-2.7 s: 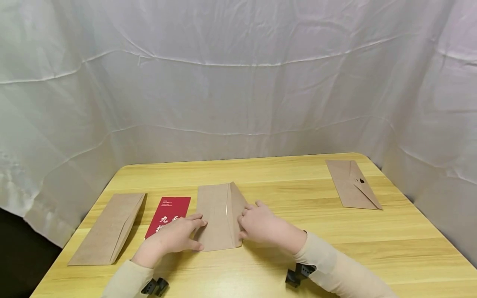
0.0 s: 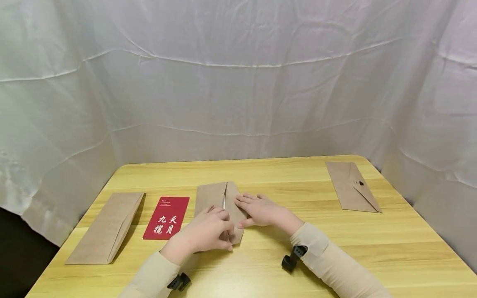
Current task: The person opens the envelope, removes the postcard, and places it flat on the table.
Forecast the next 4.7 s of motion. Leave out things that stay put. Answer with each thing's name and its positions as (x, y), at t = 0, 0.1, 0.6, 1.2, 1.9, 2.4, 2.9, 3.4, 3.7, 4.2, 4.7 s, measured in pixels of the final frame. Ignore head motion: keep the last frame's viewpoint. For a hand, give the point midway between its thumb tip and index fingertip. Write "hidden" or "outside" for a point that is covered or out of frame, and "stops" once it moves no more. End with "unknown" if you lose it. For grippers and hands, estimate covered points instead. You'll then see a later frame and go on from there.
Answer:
white postcard with dark text: hidden hidden (223, 205) (224, 207) (226, 207) (227, 209) (229, 210) (233, 211) stops

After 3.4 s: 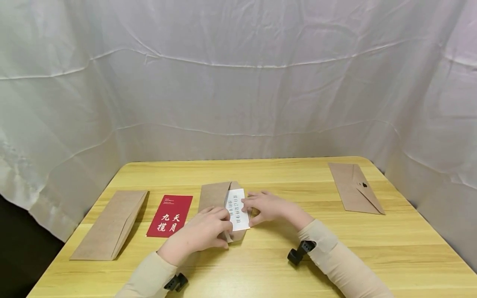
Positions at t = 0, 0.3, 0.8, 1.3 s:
right hand: (247, 218) (248, 214) (239, 209) (235, 200)

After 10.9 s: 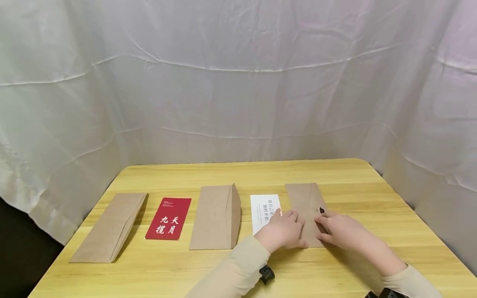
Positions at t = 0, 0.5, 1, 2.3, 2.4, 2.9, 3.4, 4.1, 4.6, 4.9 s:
brown paper envelope: (306, 213) (306, 213) (307, 214) (311, 215) (313, 215) (316, 214) stops
right hand: (317, 228) (316, 220) (319, 217) (330, 207) (334, 207) (343, 211) (339, 214) stops

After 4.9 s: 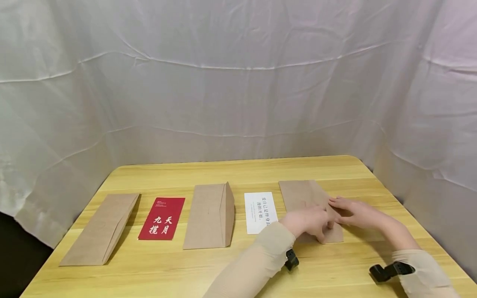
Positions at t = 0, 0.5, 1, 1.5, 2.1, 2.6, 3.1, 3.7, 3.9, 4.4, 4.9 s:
red postcard with white calligraphy: hidden hidden hidden hidden hidden hidden hidden (315, 190) (316, 191) (321, 197) (324, 202)

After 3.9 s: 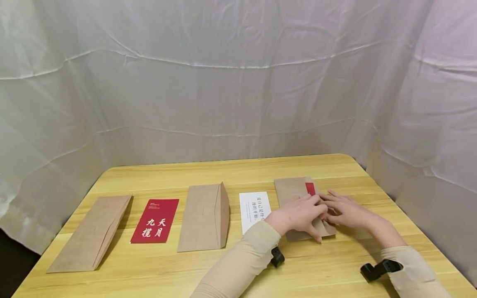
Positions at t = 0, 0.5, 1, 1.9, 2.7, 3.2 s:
red postcard with white calligraphy: (311, 190) (316, 196) (319, 201) (321, 203) (327, 206) (327, 206)
right hand: (320, 209) (321, 206) (324, 209) (326, 215) (326, 205) (318, 192)

